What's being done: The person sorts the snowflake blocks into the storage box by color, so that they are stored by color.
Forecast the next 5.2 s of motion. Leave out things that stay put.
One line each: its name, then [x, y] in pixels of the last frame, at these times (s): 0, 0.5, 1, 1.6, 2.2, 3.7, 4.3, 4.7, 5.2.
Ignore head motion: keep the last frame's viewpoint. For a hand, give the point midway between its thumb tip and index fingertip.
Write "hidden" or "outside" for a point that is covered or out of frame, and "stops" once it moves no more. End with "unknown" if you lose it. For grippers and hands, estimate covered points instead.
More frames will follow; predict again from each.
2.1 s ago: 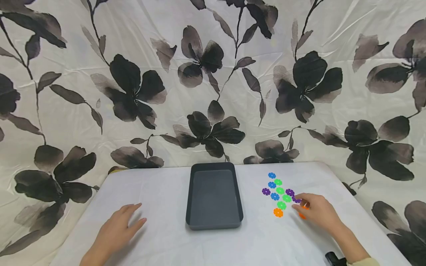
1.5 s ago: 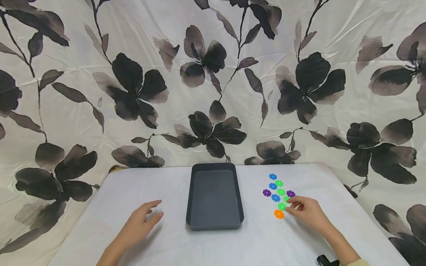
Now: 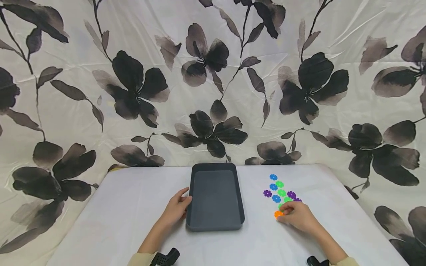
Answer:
orange snowflake block: [279, 214] [278, 214] [277, 213] [263, 203] [236, 184] [202, 172] [200, 174] stops
right hand: [271, 213] [270, 214] [268, 212] [255, 199] [229, 181] [197, 168] [196, 171] stops

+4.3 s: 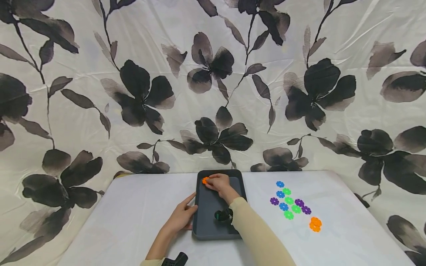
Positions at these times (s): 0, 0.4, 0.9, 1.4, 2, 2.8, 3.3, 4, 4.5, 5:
right hand: [201, 178] [200, 179] [199, 180] [199, 179] [203, 170] [245, 188] [282, 200] [314, 210] [309, 215] [306, 217]

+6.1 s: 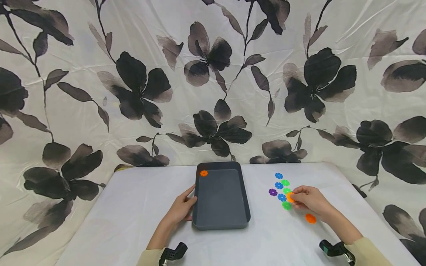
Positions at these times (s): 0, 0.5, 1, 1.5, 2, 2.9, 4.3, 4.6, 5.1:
orange snowflake block: [292, 197] [266, 185] [246, 176] [230, 173] [219, 168] [214, 169] [212, 172] stops
right hand: [283, 194] [258, 180] [241, 172] [225, 169] [215, 165] [210, 167] [208, 170] stops

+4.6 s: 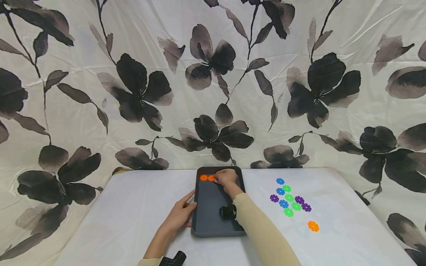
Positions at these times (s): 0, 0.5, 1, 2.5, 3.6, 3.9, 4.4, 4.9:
right hand: [208, 174] [208, 175] [208, 176] [233, 176] [302, 206] [307, 215] [304, 221] [304, 223]

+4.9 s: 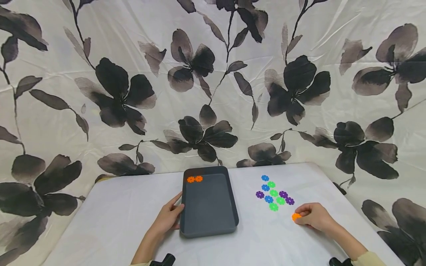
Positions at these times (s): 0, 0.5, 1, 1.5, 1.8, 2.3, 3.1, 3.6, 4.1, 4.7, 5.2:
orange snowflake block: [297, 216] [283, 211] [244, 191] [220, 177] [213, 175] [206, 175] stops
right hand: [288, 216] [274, 207] [239, 187] [216, 174] [209, 171] [202, 173] stops

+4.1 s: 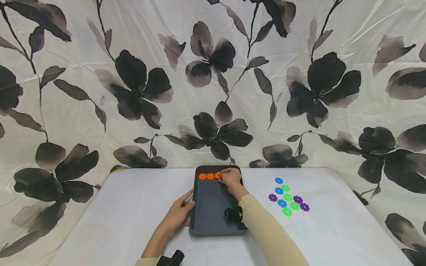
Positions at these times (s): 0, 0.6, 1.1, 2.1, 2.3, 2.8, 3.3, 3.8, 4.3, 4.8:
right hand: [214, 172] [215, 173] [215, 173] [215, 174] [214, 174] [215, 175] [212, 174] [219, 172] [245, 175] [279, 185]

